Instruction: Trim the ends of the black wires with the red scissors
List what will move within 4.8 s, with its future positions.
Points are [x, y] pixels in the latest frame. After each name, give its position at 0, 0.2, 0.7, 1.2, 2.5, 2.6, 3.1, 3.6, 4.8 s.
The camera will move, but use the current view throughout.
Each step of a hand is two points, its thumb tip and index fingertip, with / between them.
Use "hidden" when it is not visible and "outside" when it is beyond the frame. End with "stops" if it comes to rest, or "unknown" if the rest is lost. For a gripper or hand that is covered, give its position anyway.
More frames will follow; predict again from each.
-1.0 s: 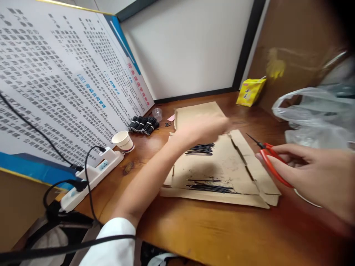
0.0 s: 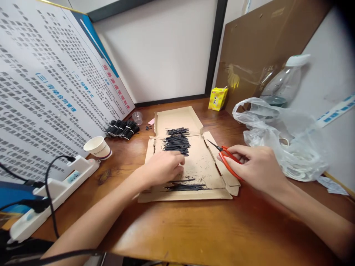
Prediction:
red-handled scissors: [225, 154] [221, 158] [218, 167] [215, 172] [212, 174] stops
short black wire: [183, 180] [188, 179] [189, 173] [184, 169] [191, 169] stops
left hand: [182, 164]/[182, 166] [185, 179]/[184, 181] [178, 174]/[182, 178] [181, 167]/[184, 173] [188, 168]/[191, 173] stops
right hand: [224, 154]/[228, 160] [220, 158]/[224, 163] [216, 168]/[217, 171] [218, 174]/[216, 175] [215, 174]/[214, 177] [215, 174]/[215, 177] [216, 177]/[213, 177] stops

